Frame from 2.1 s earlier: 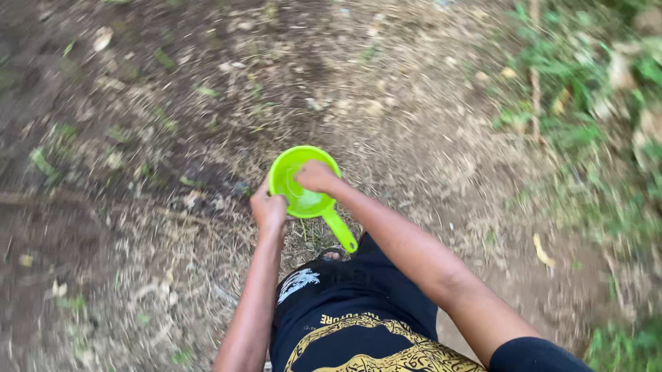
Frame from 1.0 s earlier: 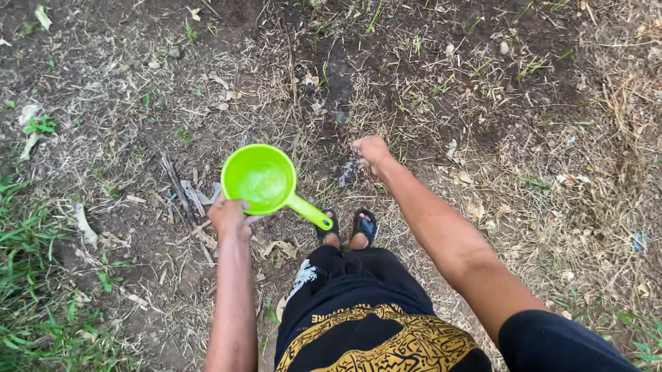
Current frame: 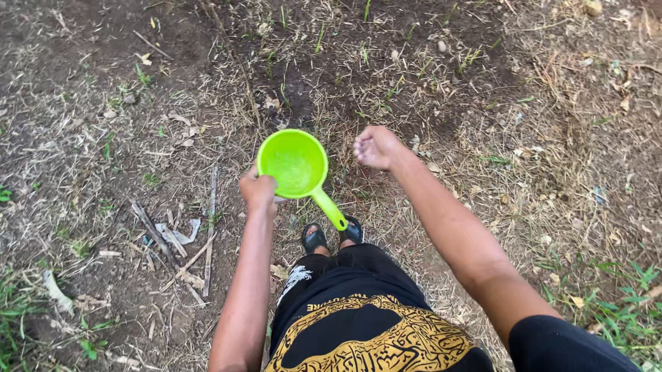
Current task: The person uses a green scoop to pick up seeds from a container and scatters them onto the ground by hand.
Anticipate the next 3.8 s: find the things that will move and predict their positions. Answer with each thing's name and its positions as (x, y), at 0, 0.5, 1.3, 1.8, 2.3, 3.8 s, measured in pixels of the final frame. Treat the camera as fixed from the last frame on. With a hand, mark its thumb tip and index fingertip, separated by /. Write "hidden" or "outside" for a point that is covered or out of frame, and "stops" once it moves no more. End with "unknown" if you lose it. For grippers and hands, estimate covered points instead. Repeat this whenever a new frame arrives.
green plastic scoop: (293, 164) (278, 164) (262, 190) (225, 196) (288, 168) (309, 159)
left hand: (270, 182)/(268, 159) (259, 185)/(251, 157) (242, 210)/(233, 186) (211, 220)/(194, 199) (263, 185)/(255, 157) (280, 171)/(274, 144)
right hand: (358, 136)/(360, 139) (395, 116)/(390, 115) (283, 178)/(285, 179) (303, 168)/(302, 172) (281, 171)/(289, 173) (297, 164)/(306, 165)

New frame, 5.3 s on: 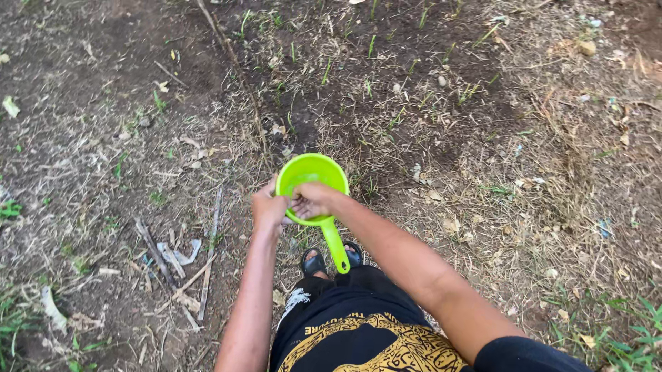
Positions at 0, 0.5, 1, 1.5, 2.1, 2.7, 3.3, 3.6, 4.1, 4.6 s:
green plastic scoop: (312, 189) (293, 188) (296, 189) (307, 198) (225, 210) (302, 195) (339, 191) (315, 184) (309, 188) (317, 192)
left hand: (286, 201)/(279, 173) (274, 204)/(263, 175) (278, 203)/(266, 176) (283, 213)/(273, 187) (213, 234)/(189, 213) (277, 210)/(269, 181) (316, 198)/(311, 172) (294, 196)/(284, 172) (288, 202)/(278, 178) (288, 202)/(284, 177)
right hand: (294, 196)/(295, 202) (374, 170)/(373, 173) (325, 169)/(314, 168) (297, 198)/(298, 202) (307, 194)/(304, 200) (287, 204)/(293, 209) (340, 182)/(337, 183) (381, 166)/(377, 166) (374, 138)/(368, 137) (299, 195)/(300, 198)

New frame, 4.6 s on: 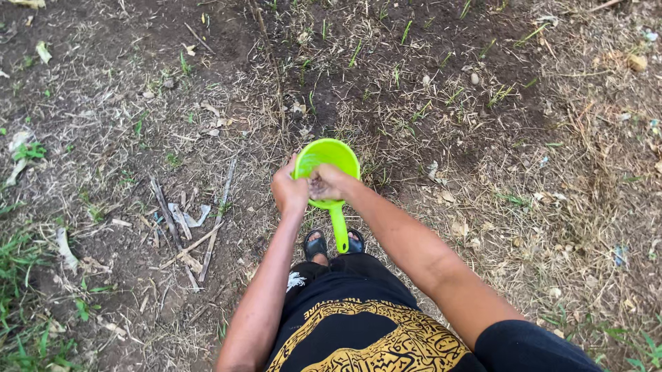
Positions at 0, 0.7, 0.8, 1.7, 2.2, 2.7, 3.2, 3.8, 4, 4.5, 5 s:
green plastic scoop: (327, 174) (233, 176) (242, 174) (322, 152) (323, 151) (324, 157) (236, 175) (294, 163) (317, 162) (331, 157) (325, 157)
left hand: (297, 179)/(296, 154) (218, 195)/(201, 191) (225, 192)/(211, 186) (307, 159)/(299, 158) (305, 155)/(301, 160) (304, 157)/(298, 164) (220, 187)/(217, 193) (272, 169)/(267, 176) (292, 161)/(288, 166) (311, 160)/(305, 165) (306, 161)/(302, 166)
right hand: (309, 175)/(310, 178) (320, 171)/(318, 172) (309, 159)/(303, 159) (384, 143)/(383, 145) (404, 126)/(397, 123) (304, 162)/(306, 172) (310, 172)/(309, 175) (284, 165)/(288, 164) (298, 163)/(299, 172) (398, 140)/(394, 139) (400, 108)/(394, 110)

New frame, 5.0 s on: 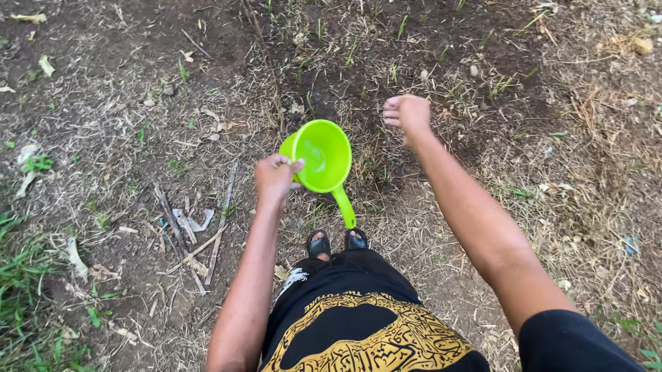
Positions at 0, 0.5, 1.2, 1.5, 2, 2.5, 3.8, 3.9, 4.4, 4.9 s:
green plastic scoop: (319, 157) (310, 167) (219, 185) (260, 170) (320, 150) (325, 138) (226, 170) (226, 171) (291, 155) (315, 138)
left hand: (300, 163)/(296, 167) (289, 173)/(284, 179) (205, 200)/(203, 208) (246, 179)/(241, 186) (302, 158)/(296, 161) (305, 143)/(301, 148) (212, 181)/(207, 188) (211, 181)/(206, 188) (272, 157)/(265, 164) (297, 144)/(290, 149)
right hand: (394, 105)/(387, 108) (297, 173)/(300, 180) (303, 178)/(302, 182) (270, 158)/(268, 158) (321, 150)/(318, 153) (402, 132)/(398, 135) (302, 180)/(303, 187) (299, 172)/(300, 177) (280, 160)/(288, 162) (375, 125)/(377, 126)

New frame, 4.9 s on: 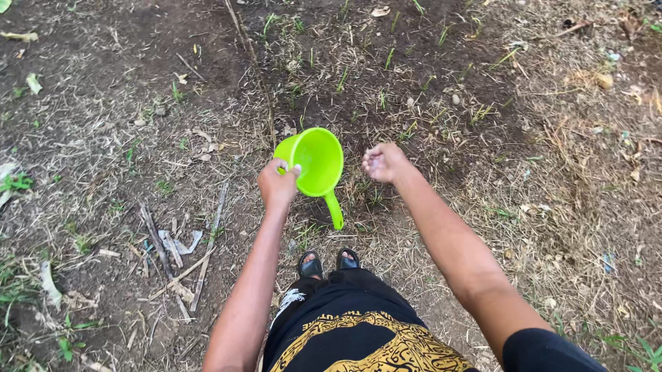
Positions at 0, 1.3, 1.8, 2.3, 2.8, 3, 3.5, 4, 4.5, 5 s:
green plastic scoop: (313, 162) (233, 183) (229, 178) (304, 165) (302, 157) (304, 158) (310, 157) (322, 177) (261, 165) (279, 173)
left hand: (296, 167)/(289, 173) (217, 194)/(211, 200) (209, 188)/(204, 194) (285, 166)/(279, 171) (283, 162)/(276, 166) (284, 162)/(278, 169) (291, 159)/(285, 166) (300, 173)/(292, 180) (243, 171)/(233, 177) (261, 173)/(253, 177)
right hand: (369, 150)/(372, 151) (282, 198)/(283, 201) (288, 180)/(287, 183) (288, 169)/(297, 175) (363, 149)/(362, 149) (383, 150)/(376, 155) (325, 139)/(319, 142) (302, 179)/(302, 188) (307, 203)/(304, 207) (289, 170)/(286, 170)

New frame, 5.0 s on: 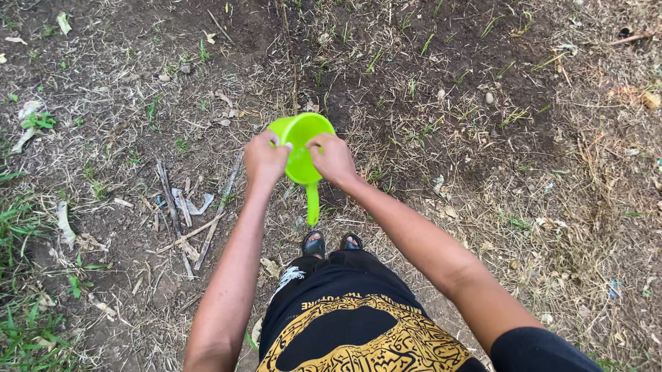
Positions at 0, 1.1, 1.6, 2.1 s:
green plastic scoop: (305, 148) (431, 98) (457, 119) (354, 120)
left hand: (287, 146)/(278, 149) (417, 141)/(424, 120) (435, 148)/(445, 137) (342, 129)/(332, 129)
right hand: (316, 147)/(312, 146) (411, 144)/(400, 144) (434, 126)/(414, 131) (423, 158)/(419, 157)

